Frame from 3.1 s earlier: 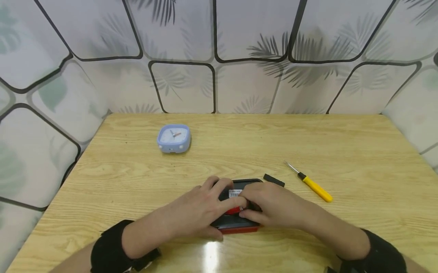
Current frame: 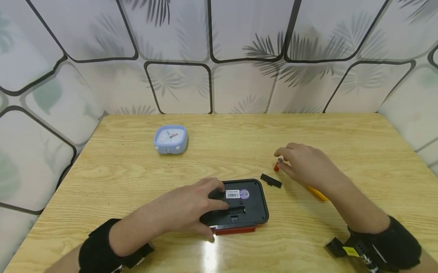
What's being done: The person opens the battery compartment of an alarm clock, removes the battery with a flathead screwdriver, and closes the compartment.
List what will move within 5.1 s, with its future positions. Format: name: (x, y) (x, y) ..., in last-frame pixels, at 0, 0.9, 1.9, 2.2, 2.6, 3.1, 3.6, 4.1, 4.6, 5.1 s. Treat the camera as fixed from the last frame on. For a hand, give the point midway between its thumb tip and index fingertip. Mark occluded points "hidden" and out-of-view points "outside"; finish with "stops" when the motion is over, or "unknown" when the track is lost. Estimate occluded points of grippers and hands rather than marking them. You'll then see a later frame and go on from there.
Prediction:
black battery cover: (271, 181) (269, 180) (268, 188) (270, 188) (268, 183) (258, 171) (236, 192) (234, 198) (235, 201) (231, 211)
left hand: (222, 223) (222, 223) (222, 223) (222, 223) (219, 219) (221, 210) (227, 194) (224, 198) (225, 202) (220, 214)
right hand: (277, 162) (276, 187) (275, 193) (276, 192) (277, 184) (266, 175) (248, 193) (243, 200) (241, 203) (242, 213)

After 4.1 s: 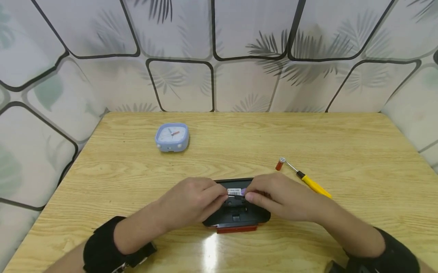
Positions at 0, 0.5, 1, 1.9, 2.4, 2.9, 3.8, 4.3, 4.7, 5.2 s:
red rectangular alarm clock: (236, 205) (236, 205) (236, 205) (236, 205) (236, 205) (236, 205) (235, 206) (234, 206) (233, 196) (228, 193)
black battery cover: (236, 197) (237, 200) (233, 211) (234, 209) (234, 210) (234, 210) (235, 211) (234, 211) (236, 204) hidden
left hand: (226, 197) (227, 201) (221, 212) (224, 210) (225, 215) (223, 212) (219, 219) (222, 207) (223, 190) (226, 186)
right hand: (245, 199) (243, 202) (244, 212) (245, 208) (243, 215) (242, 213) (246, 222) (246, 228) (252, 219) (246, 222)

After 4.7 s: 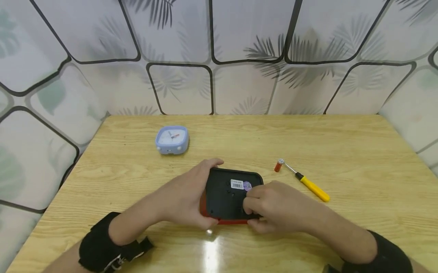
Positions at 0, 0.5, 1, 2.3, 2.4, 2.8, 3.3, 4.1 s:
red rectangular alarm clock: (232, 196) (227, 193) (230, 190) (178, 190) (177, 190) (167, 187) (163, 193) (163, 193)
left hand: (222, 191) (225, 186) (227, 187) (189, 185) (189, 186) (180, 183) (183, 156) (167, 158)
right hand: (251, 220) (245, 222) (241, 219) (293, 165) (297, 166) (303, 176) stops

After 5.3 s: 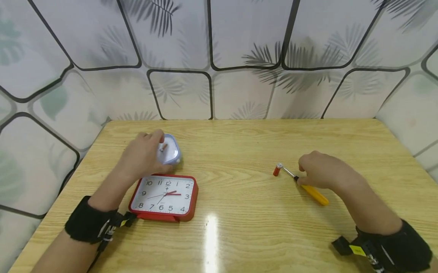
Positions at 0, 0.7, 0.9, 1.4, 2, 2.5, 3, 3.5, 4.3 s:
small light blue alarm clock: (165, 150) (195, 157) (205, 175) (224, 208) (227, 213) (233, 203) (232, 218) (239, 211) (244, 201)
light blue battery cover: hidden hidden hidden hidden (241, 229) (234, 217) (232, 227) (241, 219) (243, 208)
left hand: (168, 156) (193, 165) (204, 176) (221, 199) (226, 210) (229, 200) (233, 216) (230, 211) (221, 209)
right hand: (300, 180) (292, 160) (277, 163) (235, 206) (236, 207) (237, 201) (236, 218) (245, 213) (246, 212)

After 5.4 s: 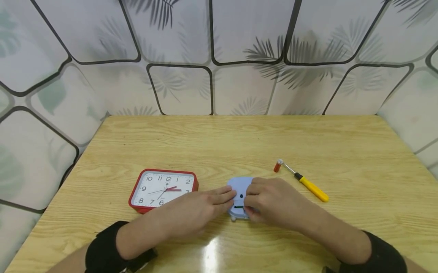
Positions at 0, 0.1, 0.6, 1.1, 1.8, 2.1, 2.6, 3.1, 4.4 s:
light blue battery cover: (242, 203) (242, 201) (247, 195) (260, 197) (277, 199) (283, 201) stops
yellow-handled screwdriver: (306, 183) (306, 183) (306, 183) (306, 183) (306, 183) (306, 183) (307, 184) (308, 177) (278, 169)
left hand: (221, 206) (222, 207) (225, 208) (227, 212) stops
right hand: (249, 206) (249, 205) (256, 199) (281, 191) (283, 198) (295, 190) (302, 181) (304, 174) (274, 162)

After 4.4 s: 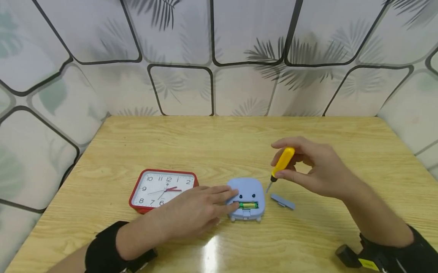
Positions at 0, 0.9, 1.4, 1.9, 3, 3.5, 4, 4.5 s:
yellow-handled screwdriver: (279, 169) (271, 183) (282, 185) (282, 192) (282, 191) (282, 190) (283, 194) (277, 184)
right hand: (274, 162) (269, 185) (281, 186) (284, 194) (277, 198) (278, 198) (276, 200) (276, 193)

